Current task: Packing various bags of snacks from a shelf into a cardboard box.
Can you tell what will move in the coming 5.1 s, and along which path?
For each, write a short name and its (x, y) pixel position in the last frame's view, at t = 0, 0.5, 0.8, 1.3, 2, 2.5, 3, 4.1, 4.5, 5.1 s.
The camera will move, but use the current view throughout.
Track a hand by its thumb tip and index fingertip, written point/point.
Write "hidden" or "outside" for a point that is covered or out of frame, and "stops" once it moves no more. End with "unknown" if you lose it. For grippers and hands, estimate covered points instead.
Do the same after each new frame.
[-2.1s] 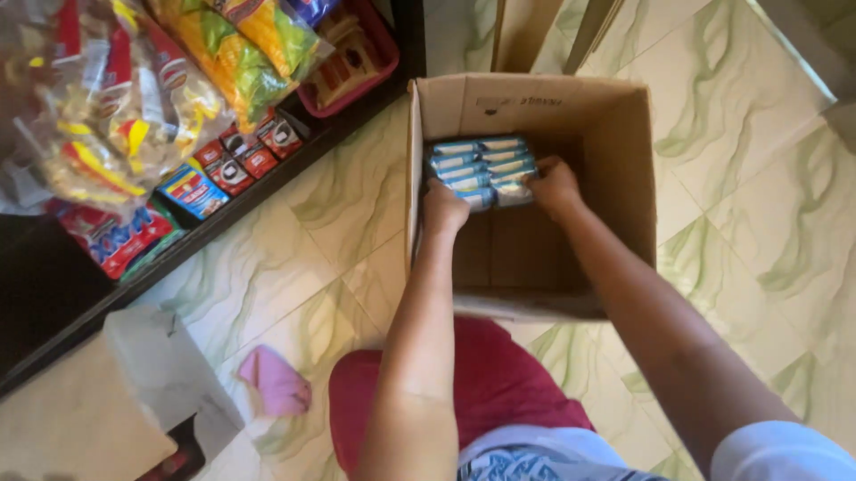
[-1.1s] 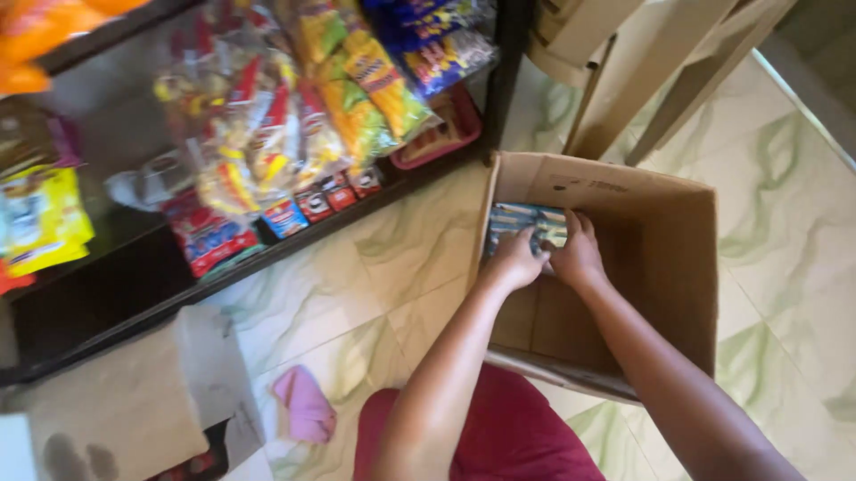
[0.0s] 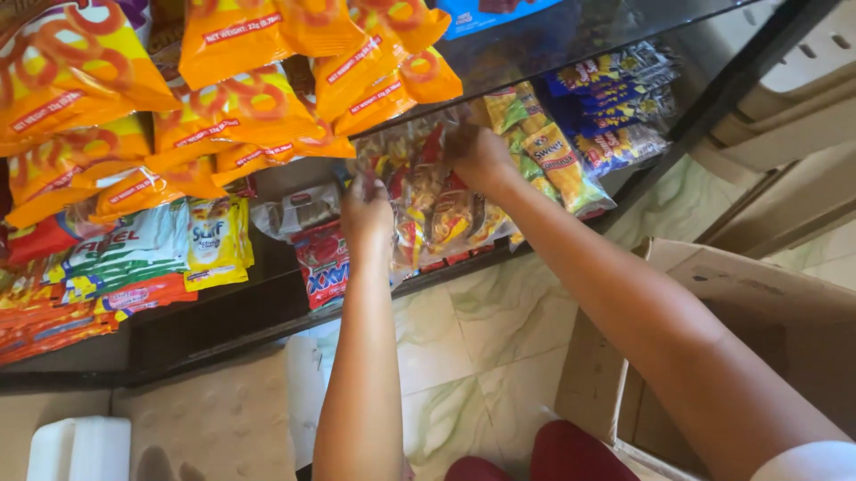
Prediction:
clear bag of red and yellow snack packets: (425, 200) (431, 183) (489, 205) (675, 283) (672, 350) (648, 366) (640, 365) (648, 376) (634, 361) (634, 361)
bag of yellow sweet corn snack packets: (542, 154) (542, 154) (542, 154) (542, 154) (542, 154) (542, 154) (542, 154) (542, 154) (503, 120) (500, 136)
left hand: (377, 177)/(371, 168) (397, 215)/(373, 188) (511, 282)/(462, 234) (731, 410)/(694, 347) (649, 331)/(660, 281) (609, 342)/(598, 316) (608, 373)/(591, 345) (685, 354)/(672, 317) (514, 185)/(479, 159) (464, 174)/(433, 171)
right hand: (451, 149)/(454, 149) (471, 165)/(487, 155) (574, 178)/(576, 169) (752, 260)/(746, 256) (715, 324)/(686, 312) (665, 332)/(656, 326) (685, 414)/(671, 368) (638, 410)/(643, 379) (576, 202)/(586, 197) (536, 202)/(534, 188)

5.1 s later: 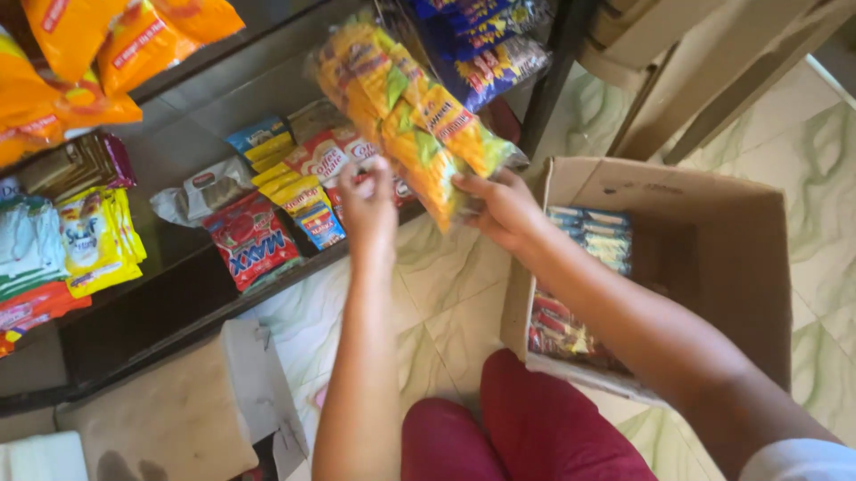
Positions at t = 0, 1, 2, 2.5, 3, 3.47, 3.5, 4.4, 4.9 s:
bag of yellow sweet corn snack packets: (408, 118) (660, 273) (597, 326) (594, 337) (621, 366) stops
display card of blue sunflower seed packets: (481, 47) (481, 47) (481, 47) (481, 47) (481, 47) (505, 91) (507, 90) (493, 107) (509, 127)
stack of loose sunflower seed packets: hidden hidden hidden hidden (521, 77) (529, 114) (530, 113) (527, 134) (550, 157)
left hand: (383, 163)/(356, 164) (615, 330)/(569, 279) (539, 301)/(537, 274) (546, 325)/(550, 289) (466, 118)/(462, 111) (384, 26)/outside (386, 24)/outside (449, 30)/(414, 30) (456, 63)/(455, 50)
right hand: (461, 179)/(460, 163) (723, 215)/(727, 191) (663, 377)/(666, 372) (645, 355)/(647, 351) (572, 174)/(572, 163) (551, 113)/(542, 117) (551, 114)/(543, 118) (536, 154)/(550, 140) (562, 177)/(564, 163)

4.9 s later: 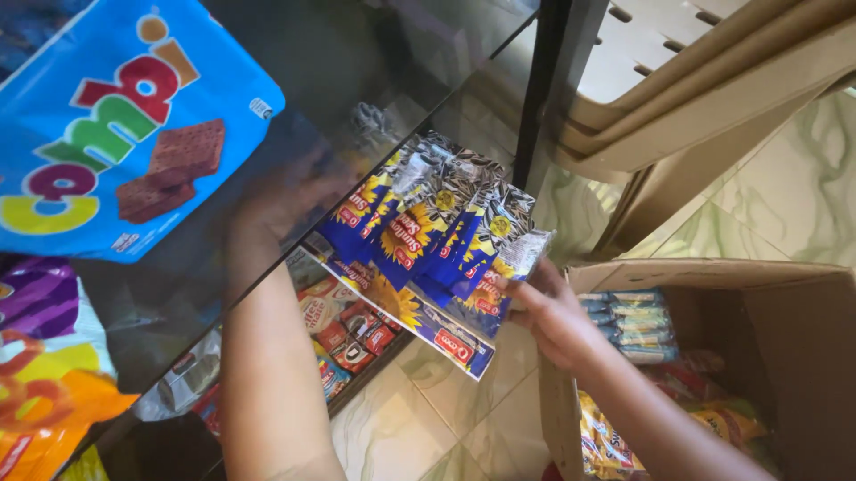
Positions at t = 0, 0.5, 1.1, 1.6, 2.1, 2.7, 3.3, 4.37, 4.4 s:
display card of blue sunflower seed packets: (421, 240) (417, 247) (464, 319) outside (772, 402) (716, 389) (694, 394) (767, 432) (768, 433)
stack of loose sunflower seed packets: (481, 251) (482, 255) (521, 287) (822, 353) (745, 334) (689, 344) (673, 359) (663, 337) (663, 337)
left hand: (343, 178)/(341, 157) (343, 176)/(341, 167) (341, 222)/(347, 225) (674, 306)/(602, 256) (649, 324)/(583, 306) (603, 317)/(539, 311) (593, 328)/(531, 325) (638, 394)/(540, 325) (637, 394)/(541, 324)
right hand: (501, 279)/(501, 248) (499, 252)/(500, 243) (527, 279)/(524, 249) (828, 327)/(791, 300) (740, 319)/(739, 295) (688, 328)/(685, 304) (676, 359)/(663, 343) (661, 348)/(683, 309) (660, 348)/(681, 309)

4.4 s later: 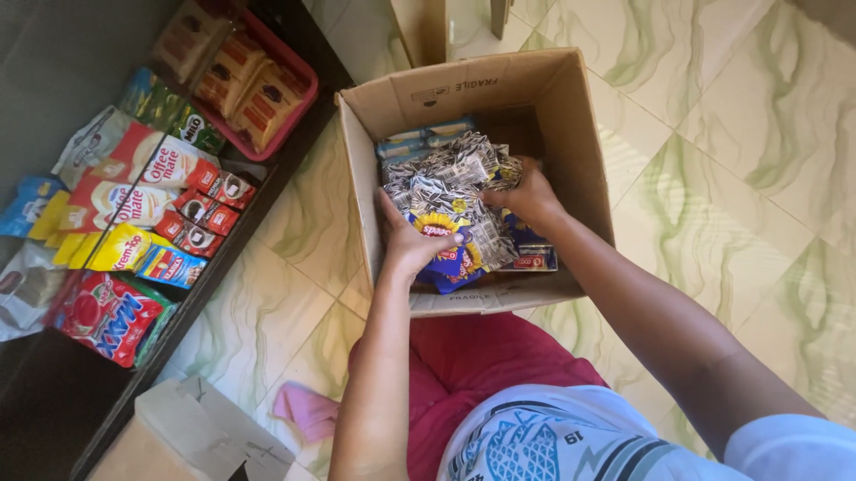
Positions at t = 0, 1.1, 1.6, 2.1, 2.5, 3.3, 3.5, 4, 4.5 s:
display card of blue sunflower seed packets: (461, 216) (512, 214) stops
stack of loose sunflower seed packets: (484, 187) (532, 164) (517, 238) (490, 246) (486, 244) (525, 102) (523, 118) (527, 122) (519, 137)
left hand: (458, 237)/(374, 193) (460, 233)/(386, 193) (455, 214)/(393, 183) (451, 214)/(441, 198) (455, 219)/(444, 203) (500, 133)/(477, 94) (505, 144)/(482, 110) (511, 156)/(497, 127) (503, 167)/(475, 121)
right hand: (479, 196)/(505, 160) (537, 162)/(552, 129) (523, 221)/(515, 224) (501, 230)/(494, 234) (495, 230)/(490, 234) (538, 137)/(564, 91) (544, 141)/(565, 95) (558, 146)/(590, 84) (546, 169)/(590, 98)

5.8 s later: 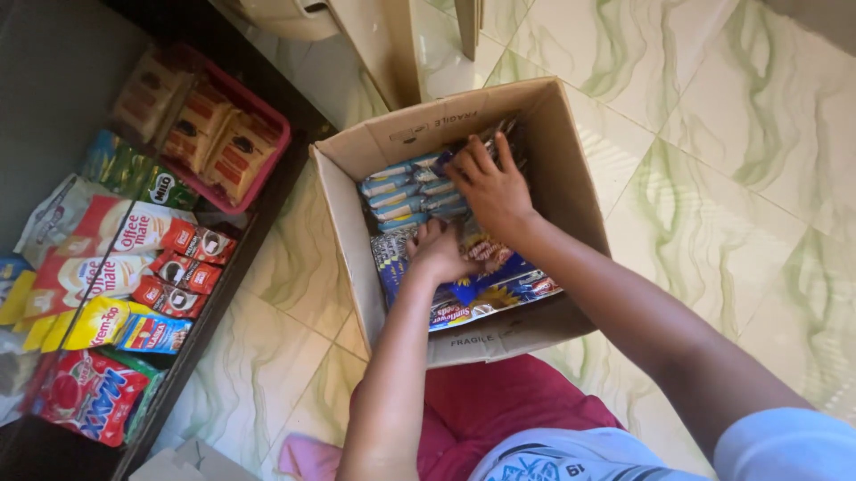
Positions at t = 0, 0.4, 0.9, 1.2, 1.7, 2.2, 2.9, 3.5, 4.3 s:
display card of blue sunflower seed packets: (468, 271) (468, 271) (468, 271) (468, 271) (468, 271) (475, 265) (482, 279) (465, 232) (457, 272)
stack of loose sunflower seed packets: (484, 150) (503, 146) (549, 174) (528, 180) (523, 176) (521, 172) (508, 171) (508, 171) (433, 179)
left hand: (495, 271)/(455, 215) (477, 257)/(455, 218) (462, 229)/(428, 188) (448, 209)/(423, 190) (439, 197)/(421, 189) (488, 279)/(464, 212) (472, 279)/(485, 248) (446, 244)/(447, 200) (433, 209)/(410, 167)
right hand: (472, 192)/(452, 165) (491, 190)/(487, 161) (516, 196)/(516, 177) (520, 190)/(521, 176) (507, 200)/(510, 168) (525, 173)/(519, 167) (463, 229)/(477, 221) (464, 191)/(462, 169) (478, 165)/(468, 155)

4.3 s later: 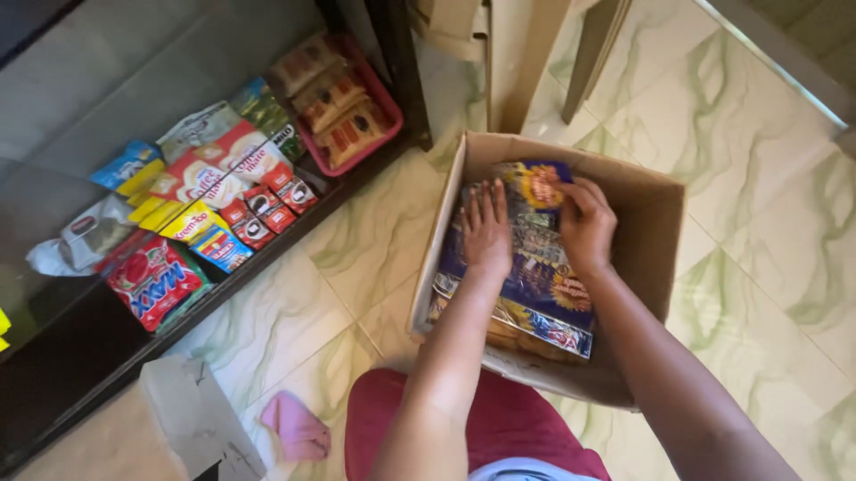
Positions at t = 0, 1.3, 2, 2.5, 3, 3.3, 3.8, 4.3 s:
open cardboard box: (548, 267) (446, 264) (313, 303) (272, 327) (247, 363) stops
display card of blue sunflower seed packets: (519, 274) (298, 341) stops
stack of loose sunflower seed packets: (535, 184) (243, 291) stops
blue Combi wafer bag: hidden hidden hidden hidden hidden outside outside (188, 84)
left hand: (506, 223)/(502, 180) (341, 292)/(338, 263) (240, 384)/(221, 359) (202, 415)/(173, 387) (48, 412)/outside outside outside (33, 171)/(8, 153)
right hand: (564, 194)/(560, 182) (541, 221)/(550, 171) (397, 228)/(380, 182) (354, 256)/(337, 211) (168, 216)/(157, 166) outside outside (293, 72)/(290, 29)

